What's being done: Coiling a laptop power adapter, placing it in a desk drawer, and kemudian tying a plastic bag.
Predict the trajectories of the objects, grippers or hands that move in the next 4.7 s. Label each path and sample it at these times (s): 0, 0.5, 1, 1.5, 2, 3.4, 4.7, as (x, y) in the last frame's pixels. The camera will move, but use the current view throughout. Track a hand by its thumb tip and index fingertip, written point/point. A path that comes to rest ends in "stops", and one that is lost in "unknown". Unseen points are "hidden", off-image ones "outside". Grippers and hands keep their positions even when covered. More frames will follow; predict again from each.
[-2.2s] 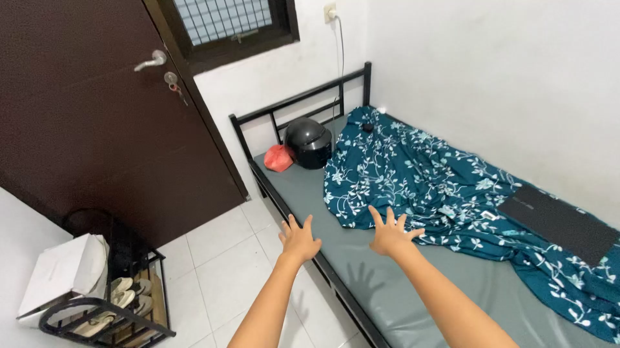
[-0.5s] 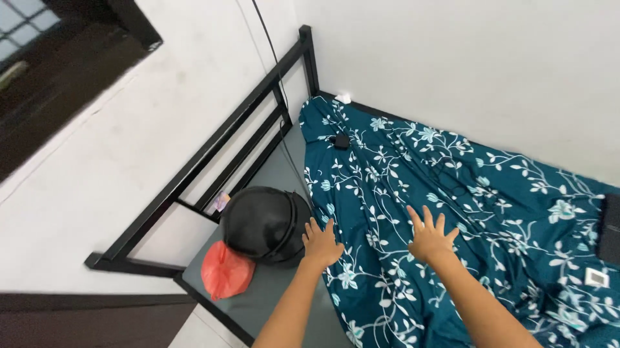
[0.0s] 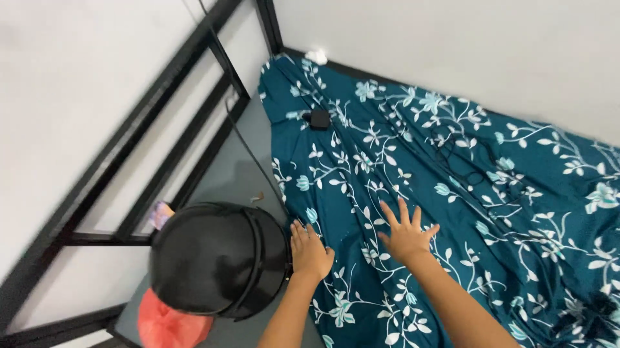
black laptop power adapter with cable: (319, 120) (319, 120) (319, 120) (352, 113) (355, 147) outside hidden
left hand: (328, 248)/(304, 224) (342, 179)/(327, 157) (339, 138)/(334, 110) (349, 130)/(344, 104) (356, 167)/(348, 138) (521, 320)/outside outside
right hand: (379, 235)/(382, 201) (356, 185)/(358, 165) (360, 189)/(361, 170) (358, 189)/(360, 171) (358, 192)/(360, 173) outside unknown

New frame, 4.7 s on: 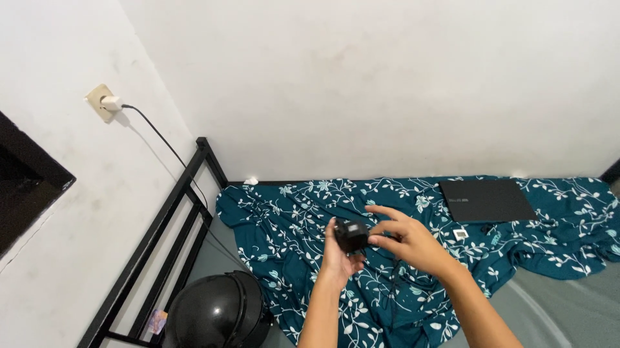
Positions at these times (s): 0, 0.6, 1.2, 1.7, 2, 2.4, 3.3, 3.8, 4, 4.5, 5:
black laptop power adapter with cable: (353, 237) (352, 241) (380, 257) (329, 226) (295, 223) (330, 247) (382, 264) (352, 249) (349, 250) (313, 245) (260, 230)
left hand: (324, 223)/(357, 233) (334, 224)/(359, 232) (370, 228)/(389, 249) (304, 213)/(331, 215) (273, 209)/(299, 204) (310, 226)/(331, 227) (364, 238)/(383, 247) (333, 230)/(360, 239) (331, 229)/(359, 240) (295, 230)/(322, 234) (235, 227)/(263, 228)
right hand: (373, 238)/(369, 236) (392, 229)/(382, 231) (387, 219)/(388, 220) (372, 274)/(383, 289) (418, 272)/(427, 283) (412, 246)/(404, 235) (389, 273)/(385, 268) (387, 271)/(377, 256) (387, 266)/(386, 256) (424, 250)/(422, 251) (532, 270)/(519, 269)

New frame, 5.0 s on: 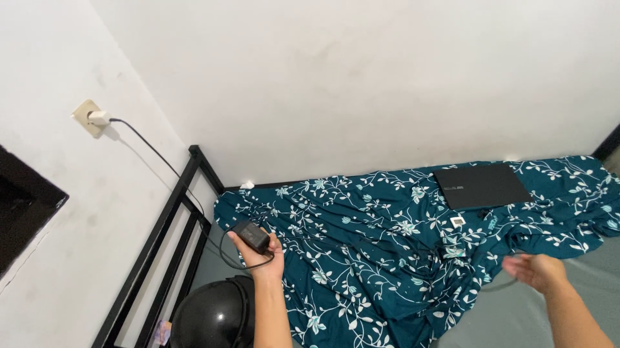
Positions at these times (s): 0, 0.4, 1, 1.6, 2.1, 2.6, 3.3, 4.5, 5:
black laptop power adapter with cable: (253, 236) (344, 227) (246, 200) (225, 191) (346, 210) (349, 232) (341, 195) (370, 244) (360, 227)
left hand: (227, 235)/(256, 234) (322, 210)/(347, 219) (221, 198)/(252, 198) (196, 182)/(224, 190) (326, 188)/(355, 204) (342, 204)/(366, 223) (319, 184)/(340, 184) (362, 229)/(374, 225) (338, 212)/(357, 207)
right hand: (531, 254)/(518, 254) (361, 262)/(359, 230) (435, 279)/(442, 285) (524, 280)/(557, 269) (360, 198)/(346, 187) (403, 150)/(400, 164) (358, 222)/(361, 235) (373, 231)/(374, 225) (364, 214)/(354, 218)

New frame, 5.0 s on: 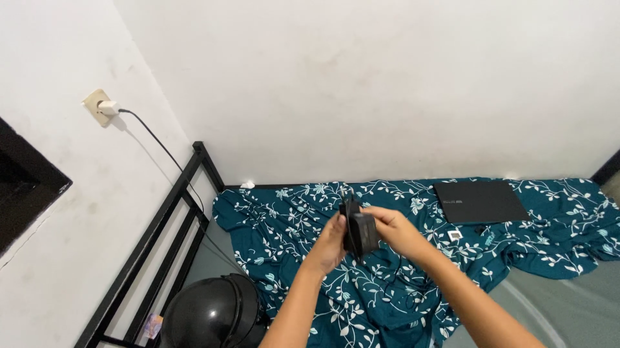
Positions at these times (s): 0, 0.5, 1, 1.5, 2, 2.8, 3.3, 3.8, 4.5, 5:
black laptop power adapter with cable: (361, 232) (340, 213) (383, 261) (359, 219) (362, 218) (332, 202) (351, 221) (388, 277) (357, 214) (371, 231)
left hand: (340, 215)/(359, 212) (327, 200)/(336, 199) (372, 241)/(386, 240) (341, 203)/(355, 204) (349, 202)/(359, 204) (312, 191)/(339, 188) (333, 206)/(342, 205) (381, 252)/(395, 257) (340, 197)/(359, 202) (371, 216)/(362, 213)
right hand: (366, 220)/(356, 223) (369, 274)/(380, 276) (384, 227)/(385, 223) (368, 244)/(373, 256) (386, 257)/(388, 254) (400, 256)/(385, 249) (385, 266)/(389, 263) (396, 242)/(400, 232) (372, 246)/(374, 249) (388, 248)/(389, 240)

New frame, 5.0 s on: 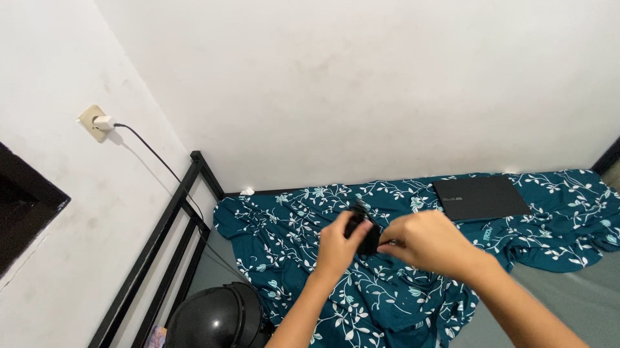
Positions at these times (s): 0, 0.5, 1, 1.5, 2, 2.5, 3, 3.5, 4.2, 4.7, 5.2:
black laptop power adapter with cable: (364, 234) (382, 273) (316, 203) (351, 235) (372, 269) (340, 210) (371, 262) (363, 255) (347, 226) (346, 243) (367, 257)
left hand: (364, 219)/(356, 216) (377, 253)/(385, 255) (291, 200)/(318, 193) (331, 218)/(344, 218) (360, 248)/(390, 259) (317, 197)/(339, 198) (356, 235)/(378, 247) (352, 228)/(382, 246) (330, 211)/(344, 220) (332, 226)/(349, 233) (359, 229)/(369, 243)
right hand: (381, 250)/(382, 242) (387, 236)/(395, 226) (356, 267)/(372, 280) (381, 243)/(391, 238) (367, 217)/(393, 225) (359, 249)/(374, 266) (386, 257)/(404, 240) (367, 218)/(382, 232) (370, 256)/(395, 261) (415, 206)/(443, 218) (376, 241)/(362, 222)

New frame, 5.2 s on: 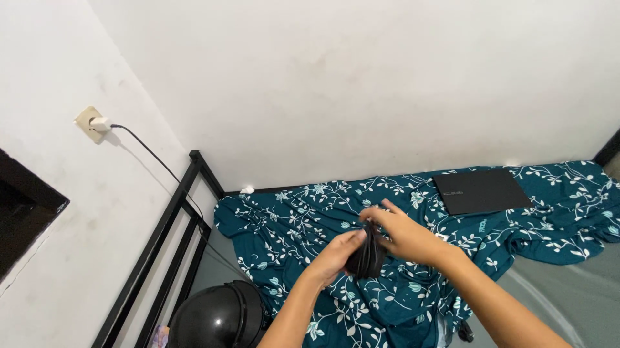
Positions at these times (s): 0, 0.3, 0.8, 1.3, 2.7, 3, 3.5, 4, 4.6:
black laptop power adapter with cable: (365, 255) (368, 258) (370, 253) (351, 212) (367, 243) (373, 256) (346, 213) (366, 226) (382, 258)
left hand: (358, 227)/(368, 241) (368, 243)/(374, 241) (380, 266)/(377, 231) (336, 194)/(348, 193) (365, 227)/(366, 207) (370, 245)/(378, 219) (329, 197)/(335, 187) (359, 210)/(347, 193) (366, 258)/(386, 213)
right hand: (374, 239)/(361, 220) (380, 239)/(366, 230) (374, 227)/(366, 225) (365, 230)/(367, 231) (381, 219)/(383, 217) (381, 207)/(378, 205) (360, 244)/(362, 242) (379, 252)/(380, 245) (402, 195)/(395, 194)

